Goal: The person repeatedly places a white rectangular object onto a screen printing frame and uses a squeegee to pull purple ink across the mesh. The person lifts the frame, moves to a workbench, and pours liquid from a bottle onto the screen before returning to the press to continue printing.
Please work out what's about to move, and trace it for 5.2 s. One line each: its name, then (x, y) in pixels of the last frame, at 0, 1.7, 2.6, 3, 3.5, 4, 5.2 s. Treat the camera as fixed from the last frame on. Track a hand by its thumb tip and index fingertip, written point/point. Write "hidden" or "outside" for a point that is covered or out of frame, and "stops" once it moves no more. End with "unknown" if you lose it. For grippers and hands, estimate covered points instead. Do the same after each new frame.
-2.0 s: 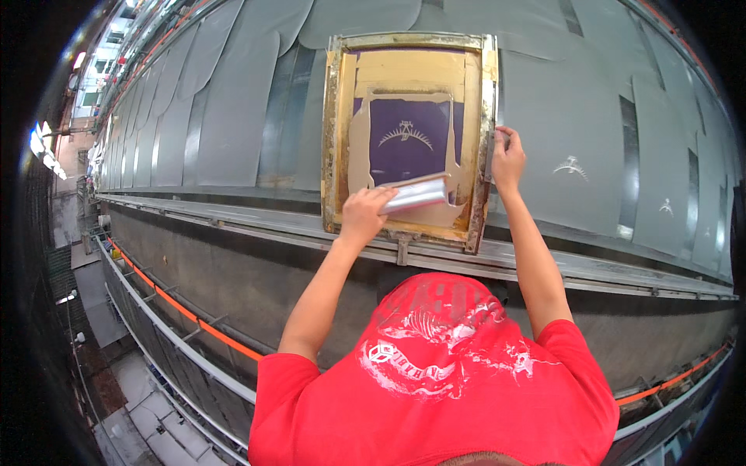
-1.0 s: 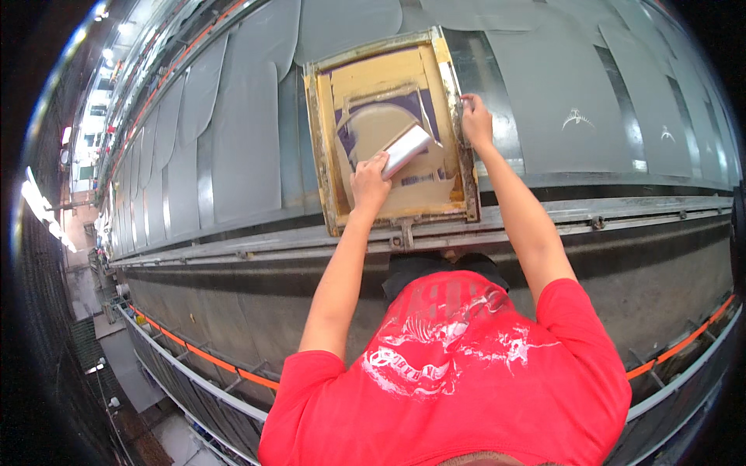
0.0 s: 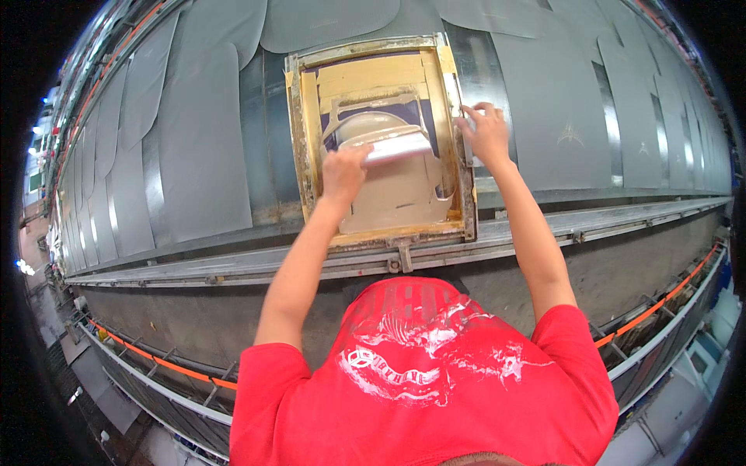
screen printing frame with purple mesh: (380, 140) (382, 140) (227, 177) (233, 178) (227, 178) (227, 178) (234, 170)
squeegee with silver handle: (389, 148) (394, 194) (234, 226) (239, 249) (221, 155) (223, 193) (232, 224)
left hand: (361, 166)/(371, 148) (370, 211)/(377, 192) (222, 243)/(221, 228) (225, 258)/(227, 245) (204, 167)/(209, 158) (209, 202)/(211, 190) (225, 237)/(221, 223)
right hand: (456, 119)/(460, 107) (471, 114)/(473, 109) (280, 146)/(283, 142) (284, 144)/(288, 139) (238, 158)/(236, 144) (243, 196)/(236, 182) (281, 132)/(285, 128)

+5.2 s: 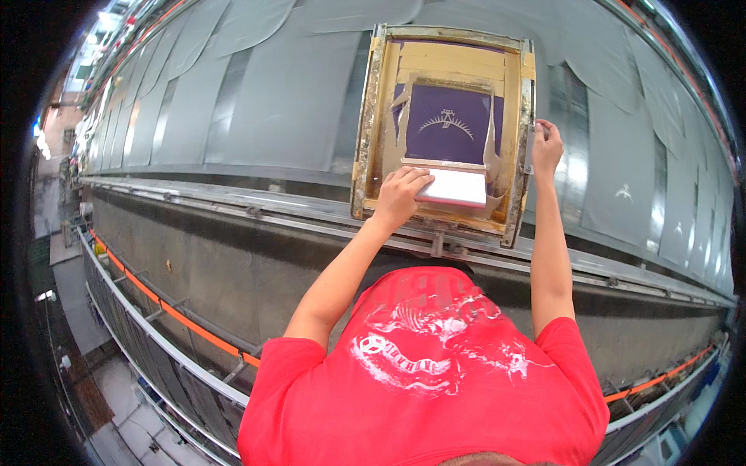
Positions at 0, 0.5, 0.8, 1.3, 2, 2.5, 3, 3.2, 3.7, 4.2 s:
screen printing frame with purple mesh: (446, 128) (431, 128) (429, 130) (426, 128) (426, 128) (426, 128) (428, 127) (429, 127) (293, 110) (283, 112)
squeegee with silver handle: (445, 185) (426, 191) (412, 206) (426, 155) (424, 164) (442, 119) (425, 176) (421, 179) (279, 157) (259, 168)
left hand: (420, 195)/(432, 178) (393, 203)/(409, 185) (379, 217)/(394, 199) (394, 161)/(409, 146) (392, 163)/(407, 148) (407, 118)/(419, 109) (395, 179)/(408, 166) (393, 185)/(404, 168) (261, 164)/(268, 149) (239, 180)/(246, 165)
right hand: (538, 125)/(537, 124) (524, 136)/(522, 134) (523, 136)/(521, 133) (511, 138)/(518, 129) (454, 185)/(455, 160) (471, 138)/(470, 120) (519, 138)/(523, 135) (530, 122)/(530, 121) (371, 89)/(375, 90) (352, 93)/(356, 93)

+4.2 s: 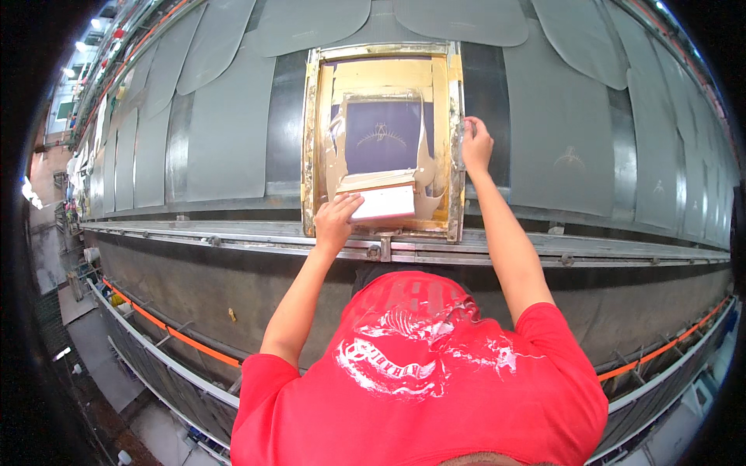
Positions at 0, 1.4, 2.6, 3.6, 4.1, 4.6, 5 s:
screen printing frame with purple mesh: (382, 139) (375, 132) (357, 131) (253, 152) (246, 152) stops
squeegee with silver handle: (377, 202) (383, 131) (358, 190) (243, 220) (239, 133) (239, 184) (245, 127)
left hand: (350, 217)/(361, 199) (352, 142)/(362, 129) (328, 202)/(333, 184) (228, 227)/(233, 214) (227, 143)/(232, 131) (225, 190)/(231, 180) (230, 137)/(236, 126)
right hand: (468, 122)/(467, 121) (412, 143)/(409, 125) (440, 105)/(442, 104) (302, 125)/(306, 120) (252, 136)/(252, 120) (256, 195)/(251, 177) (260, 134)/(258, 121)

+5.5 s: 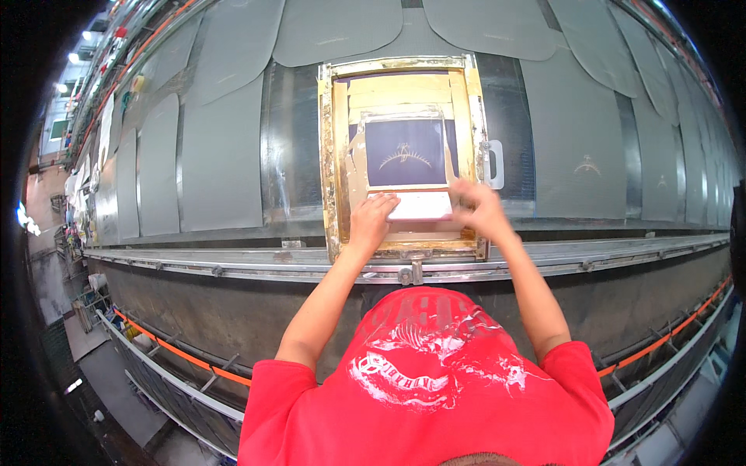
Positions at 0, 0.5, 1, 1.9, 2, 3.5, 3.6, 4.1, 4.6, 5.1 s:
screen printing frame with purple mesh: (403, 157) (397, 150) (263, 175) (246, 177) (246, 177) (246, 177) (246, 177) (220, 182) (182, 196) (191, 194)
squeegee with silver handle: (413, 204) (404, 211) (265, 222) (250, 178) (251, 164) (258, 214) (257, 212) (226, 221) (189, 230) (190, 240)
left hand: (385, 215)/(396, 200) (377, 223)/(384, 206) (252, 236)/(254, 220) (234, 190)/(237, 178) (234, 177)/(238, 165) (241, 223)/(245, 212) (242, 221)/(245, 209) (217, 233)/(215, 221) (179, 241)/(179, 230) (182, 246)/(182, 236)
right hand: (456, 201)/(463, 181) (489, 125)/(490, 122) (321, 149)/(323, 146) (271, 161)/(275, 143) (263, 163)/(265, 146) (284, 201)/(289, 182) (308, 163)/(316, 151) (263, 154)/(268, 151) (209, 179)/(211, 176) (215, 174)/(218, 169)

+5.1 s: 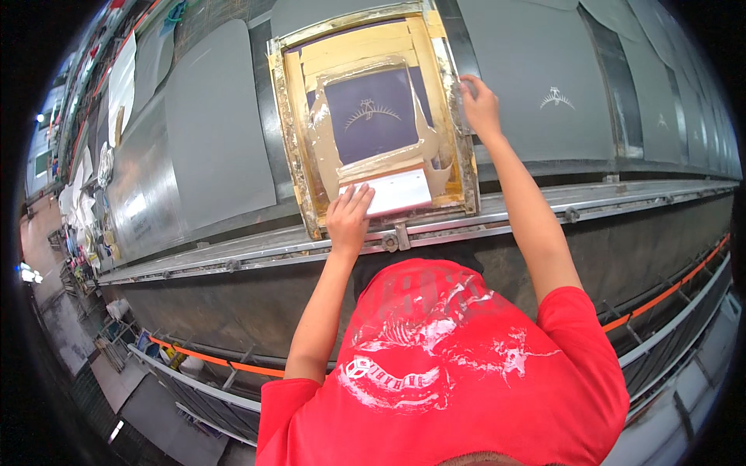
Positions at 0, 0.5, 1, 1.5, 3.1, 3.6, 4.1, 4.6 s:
screen printing frame with purple mesh: (371, 119) (367, 117) (367, 117) (367, 117) (233, 171) stops
squeegee with silver handle: (389, 192) (371, 82) (383, 151) (383, 127) (242, 219) (244, 215) (226, 152) (231, 173)
left hand: (357, 208)/(371, 188) (339, 102)/(349, 83) (349, 164)/(362, 145) (349, 139)/(361, 124) (229, 236)/(229, 221) (229, 230)/(229, 217) (214, 166)/(216, 152) (218, 186)/(221, 173)
right hand: (462, 84)/(461, 79) (403, 91)/(397, 72) (419, 154)/(409, 133) (418, 138)/(409, 117) (278, 139)/(280, 133) (279, 137)/(285, 128) (243, 154)/(238, 139) (249, 174)/(241, 161)

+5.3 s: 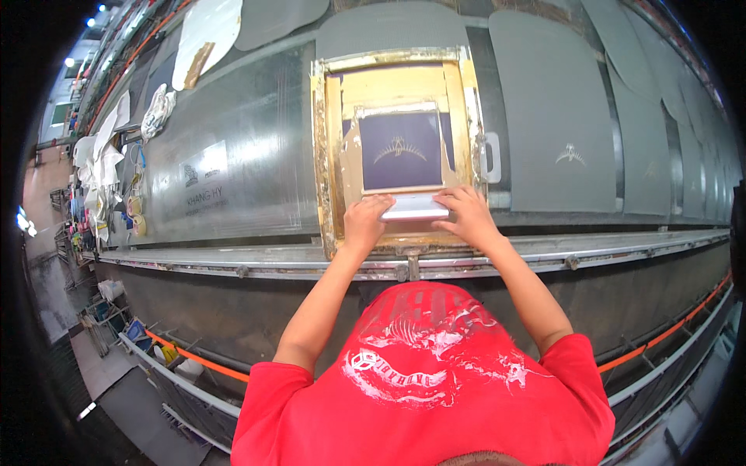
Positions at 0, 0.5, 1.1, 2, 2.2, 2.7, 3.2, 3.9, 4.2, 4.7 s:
screen printing frame with purple mesh: (399, 151) (400, 148) (398, 142) (297, 209) (301, 204) (400, 305) (305, 258) (194, 248) (168, 241) (141, 233)
squeegee with silver handle: (411, 206) (399, 135) (345, 196) (241, 307) (280, 333) (444, 359) (342, 307) (221, 284) (187, 280) (153, 264)
left hand: (378, 210)/(390, 196) (372, 153)/(381, 135) (338, 212)/(328, 203) (245, 334)/(245, 306) (289, 357)/(273, 336) (458, 366)/(441, 363) (351, 313)/(346, 312) (222, 289)/(226, 290) (186, 285)/(190, 286) (151, 268)/(158, 269)
right hand: (444, 208)/(443, 187) (487, 129)/(487, 126) (504, 123)/(500, 120) (507, 175)/(494, 131) (476, 132)/(462, 108) (458, 201)/(449, 205) (316, 190)/(313, 193) (179, 208)/(177, 209) (156, 208)/(153, 207) (127, 203)/(126, 203)

